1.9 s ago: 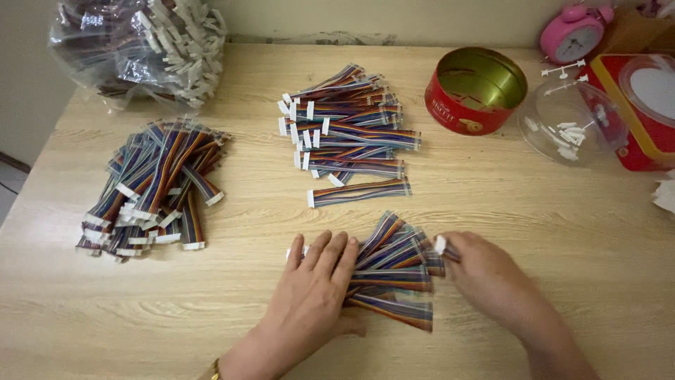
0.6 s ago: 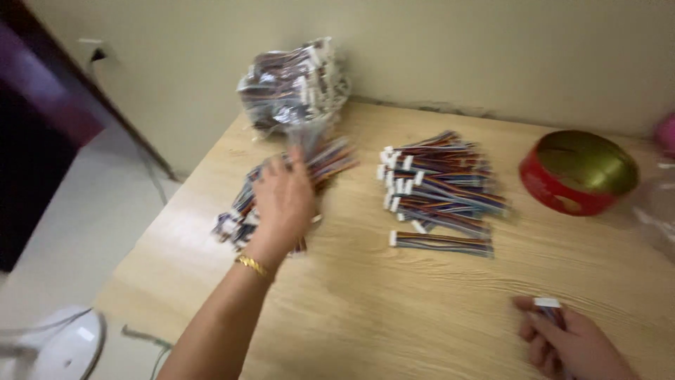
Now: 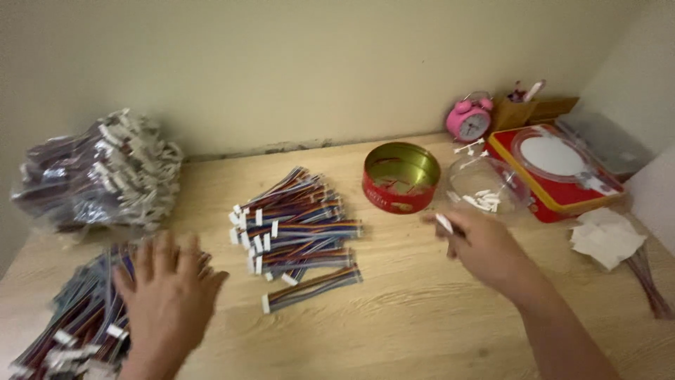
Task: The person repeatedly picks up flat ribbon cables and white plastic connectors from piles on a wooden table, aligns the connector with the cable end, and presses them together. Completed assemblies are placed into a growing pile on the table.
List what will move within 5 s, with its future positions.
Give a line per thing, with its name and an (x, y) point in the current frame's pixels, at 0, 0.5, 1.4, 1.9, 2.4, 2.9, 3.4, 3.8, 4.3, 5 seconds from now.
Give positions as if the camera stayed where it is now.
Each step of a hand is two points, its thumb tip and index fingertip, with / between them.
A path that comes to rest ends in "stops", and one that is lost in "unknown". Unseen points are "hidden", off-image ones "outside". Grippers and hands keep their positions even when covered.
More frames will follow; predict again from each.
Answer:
bunch of ribbon cables: (121, 296) (152, 292) stops
ribbon cable with white connector: (456, 232) (328, 308) hidden hidden (364, 334) (359, 326) (357, 344) (364, 375) outside outside
handful of small pink clips: hidden hidden hidden hidden (408, 183) (417, 263) (419, 271) stops
left hand: (221, 271)/(182, 233) (311, 291)/(324, 288) unknown
right hand: (443, 230)/(424, 218) (337, 323)/(313, 278) (387, 183)/(400, 158) (398, 192)/(384, 181) (402, 185)/(395, 178) (420, 250)/(409, 240) (363, 330)/(361, 305) outside/(346, 377) outside outside

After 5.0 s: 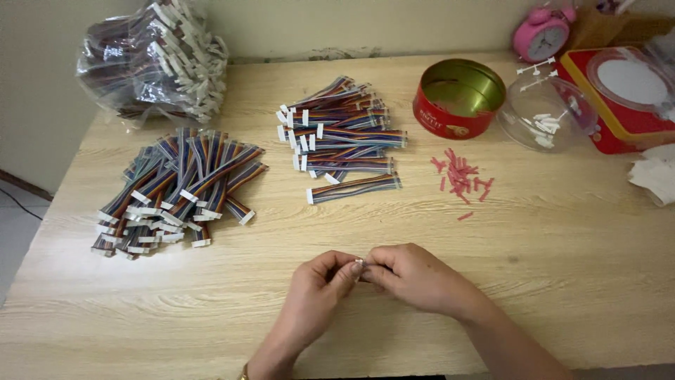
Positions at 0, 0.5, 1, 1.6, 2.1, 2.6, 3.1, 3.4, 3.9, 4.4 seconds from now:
ribbon cable with white connector: (385, 272) (502, 235) (502, 232) (499, 233) (498, 233) (464, 235) (392, 248) (382, 243) (367, 249) (373, 249)
ribbon cable with white connector: (353, 189) (344, 191) (348, 207) (378, 261) (379, 257) (381, 247) (385, 229) (386, 231) (383, 236) (384, 227)
left hand: (353, 264)/(358, 268) (312, 209)/(300, 192) (316, 223)/(307, 216) (332, 249)/(335, 243) (333, 246)/(332, 233) (330, 239)/(332, 232) (324, 237)/(329, 229) (328, 239)/(333, 228) (331, 239)/(327, 225) (328, 242)/(325, 225)
right hand: (363, 275)/(370, 279) (458, 227)/(457, 213) (465, 224)/(464, 211) (463, 226)/(458, 208) (441, 227)/(455, 216) (432, 232)/(434, 224) (362, 245)/(357, 242) (351, 251)/(339, 215) (344, 252)/(326, 214) (335, 259)/(323, 230)

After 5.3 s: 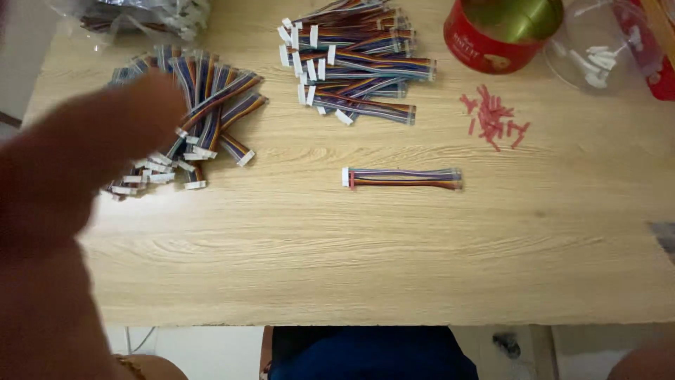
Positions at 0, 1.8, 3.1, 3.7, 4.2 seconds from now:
ribbon cable with white connector: hidden hidden (408, 191) (432, 188) (419, 189)
ribbon cable with white connector: (402, 178) (402, 178) (413, 179) (438, 168) (431, 167)
small pink clip: (352, 180) (352, 180) hidden (379, 170) (370, 175)
left hand: (174, 284)/(122, 185) (192, 265)/(194, 214) (355, 190)/(353, 178) (359, 169)/(363, 155) (368, 176)/(370, 162)
right hand: (550, 228)/(535, 198) (548, 241)/(519, 197) (387, 192)/(380, 171) (384, 192)/(382, 157) (386, 204)/(369, 165)

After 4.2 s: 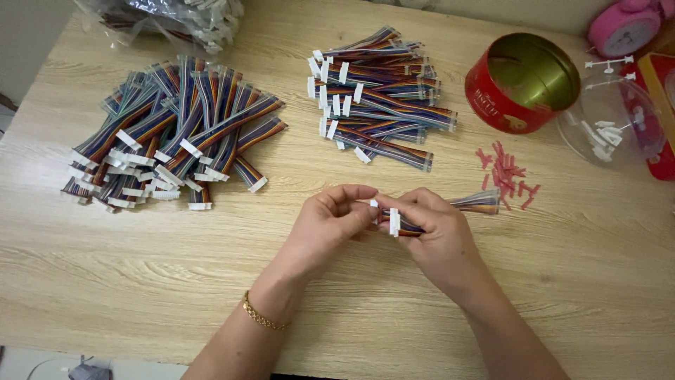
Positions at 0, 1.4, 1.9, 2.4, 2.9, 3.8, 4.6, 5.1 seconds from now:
ribbon cable with white connector: (422, 228) (425, 234) (424, 238) (421, 242) (426, 241) (428, 244) (426, 205) (432, 214)
ribbon cable with white connector: (436, 207) (424, 204) (427, 206) (423, 212) (425, 212) (425, 213) (431, 239) (423, 235)
left hand: (372, 209)/(374, 193) (368, 211)/(351, 184) (369, 215)/(354, 190) (363, 216)/(358, 196) (368, 219)/(352, 194) (365, 220)/(370, 206) (366, 222)/(371, 211) (363, 214)/(368, 201)
right hand: (387, 238)/(374, 198) (390, 240)/(372, 203) (388, 241)/(375, 207) (387, 237)/(371, 212) (388, 245)/(374, 208) (382, 247)/(376, 206) (390, 231)/(407, 236) (396, 227)/(400, 229)

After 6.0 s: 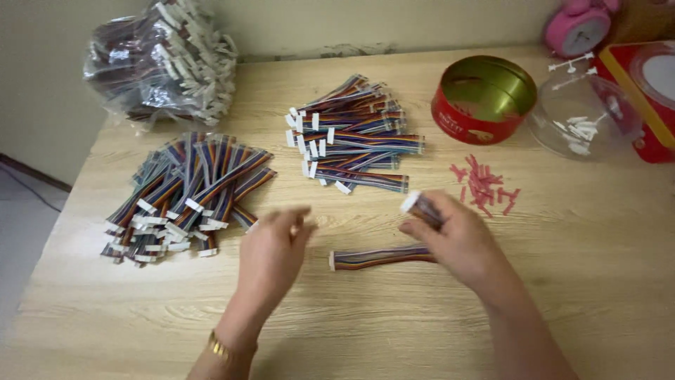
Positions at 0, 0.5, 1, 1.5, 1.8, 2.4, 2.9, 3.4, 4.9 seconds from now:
ribbon cable with white connector: (438, 222) (537, 212) (503, 214) (460, 219) (415, 247) (401, 246) (407, 241) (396, 229) (396, 243)
ribbon cable with white connector: (360, 176) (358, 176) (370, 201) (387, 214) (387, 209) (383, 212) (391, 216) (395, 217) (384, 217)
small pink clip: hidden hidden hidden hidden hidden (363, 227) (371, 216) (357, 222) hidden
left hand: (319, 233)/(313, 213) (315, 180)/(322, 164) (322, 211)/(323, 197) (334, 218)/(339, 206) (335, 219)/(342, 208) (337, 220)/(343, 210) (338, 222)/(343, 211) (338, 223)/(343, 212) (343, 228)/(325, 213)
right hand: (403, 225)/(408, 222) (494, 206)/(502, 210) (457, 193)/(474, 194) (431, 195)/(428, 185) (389, 214)/(383, 212) (371, 232)/(364, 221) (371, 231)/(367, 200) (359, 235)/(356, 211) (363, 250)/(340, 218)

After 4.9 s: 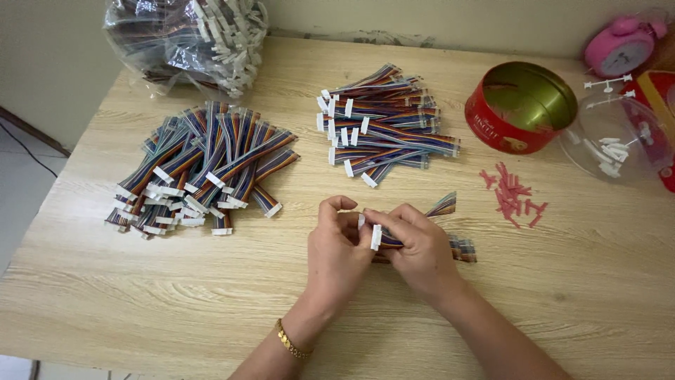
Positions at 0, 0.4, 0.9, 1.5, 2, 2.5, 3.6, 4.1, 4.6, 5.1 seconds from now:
ribbon cable with white connector: (422, 244) (423, 244) (427, 246) (429, 247) (433, 243) (445, 226) (428, 216) (501, 239) (478, 240) (534, 226)
ribbon cable with white connector: (413, 215) (421, 215) (435, 214) (445, 217) (446, 214) (432, 215) (479, 232) (428, 251) stops
ribbon cable with white connector: (386, 159) (386, 159) (386, 159) (386, 159) (386, 159) (386, 159) (386, 159) (386, 159) (385, 157) (385, 131)
left hand: (369, 222)/(352, 204) (365, 221)/(353, 207) (370, 226)/(355, 204) (371, 219)/(356, 208) (377, 214)/(359, 204) (361, 210)/(365, 202) (382, 232)/(388, 222) (342, 202)/(336, 192) (346, 166)/(346, 162) (324, 134)/(334, 135)
right hand: (384, 247)/(367, 211) (386, 245)/(371, 211) (391, 246)/(378, 215) (396, 237)/(378, 210) (396, 240)/(382, 208) (412, 229)/(415, 208) (404, 237)/(417, 244) (453, 234)/(452, 215) (450, 233)/(436, 221) (495, 215)/(500, 206)

